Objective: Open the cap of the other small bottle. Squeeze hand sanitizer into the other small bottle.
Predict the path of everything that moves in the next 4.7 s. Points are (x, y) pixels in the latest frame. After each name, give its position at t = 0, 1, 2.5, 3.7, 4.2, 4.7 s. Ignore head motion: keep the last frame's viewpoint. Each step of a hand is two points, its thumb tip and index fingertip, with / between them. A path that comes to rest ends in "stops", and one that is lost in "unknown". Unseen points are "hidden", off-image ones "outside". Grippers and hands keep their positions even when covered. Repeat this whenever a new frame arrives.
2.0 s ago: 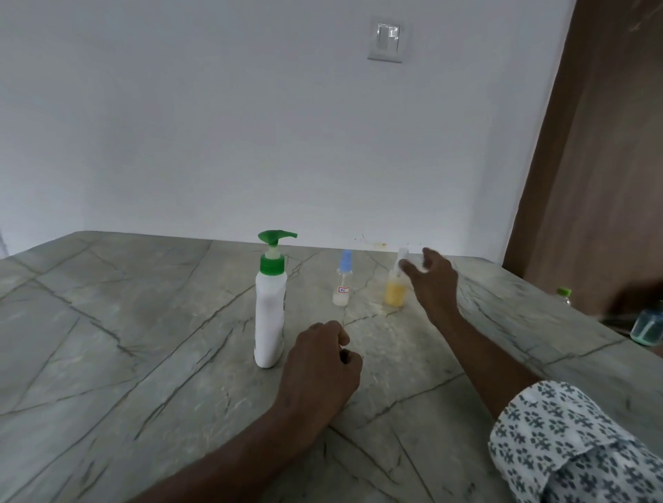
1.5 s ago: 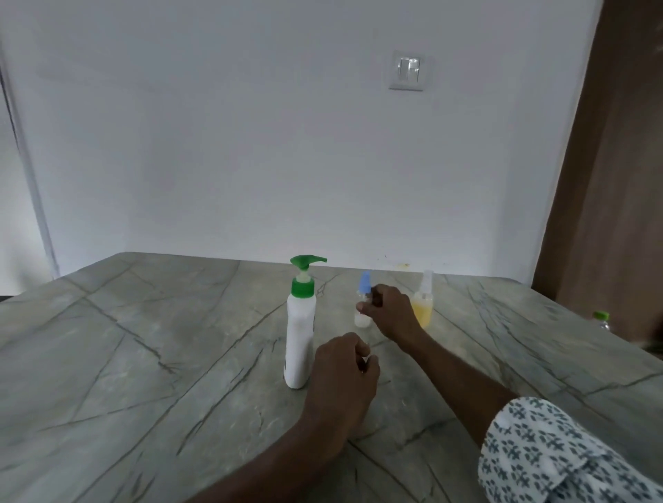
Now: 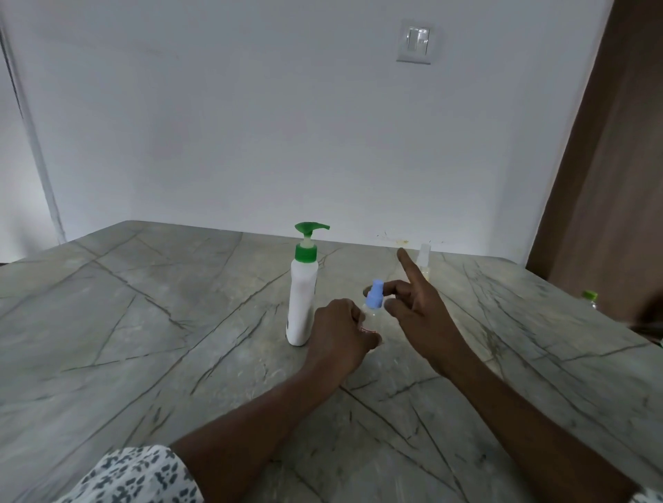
small clear bottle with red label: (372, 327) (369, 319) (374, 318) (385, 262) (368, 256) (357, 246)
blue spray cap with tube: (375, 295) (416, 235) (421, 297) (434, 299) stops
left hand: (382, 334)/(363, 324) (382, 332)/(365, 321) (388, 334)/(366, 315) (325, 161)/(319, 173) (306, 188)/(302, 187) (305, 215)/(310, 218)
right hand: (385, 300)/(400, 250) (420, 250)/(419, 214) (422, 290)/(416, 274) (371, 280)/(377, 256) (358, 273)/(366, 259) (358, 263)/(362, 240)

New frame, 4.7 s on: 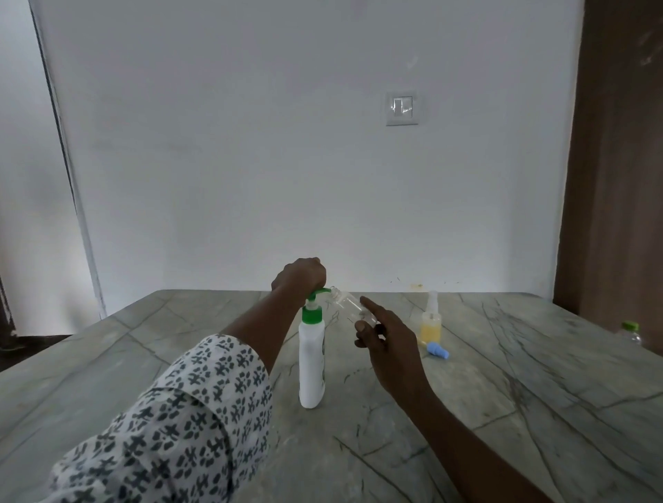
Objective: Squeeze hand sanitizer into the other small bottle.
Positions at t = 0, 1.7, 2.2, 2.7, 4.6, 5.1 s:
right hand: (362, 321)/(364, 297) (363, 333)/(366, 318) (368, 340)/(369, 322) (366, 336)/(368, 320) (371, 337)/(373, 316) (368, 333)/(372, 314)

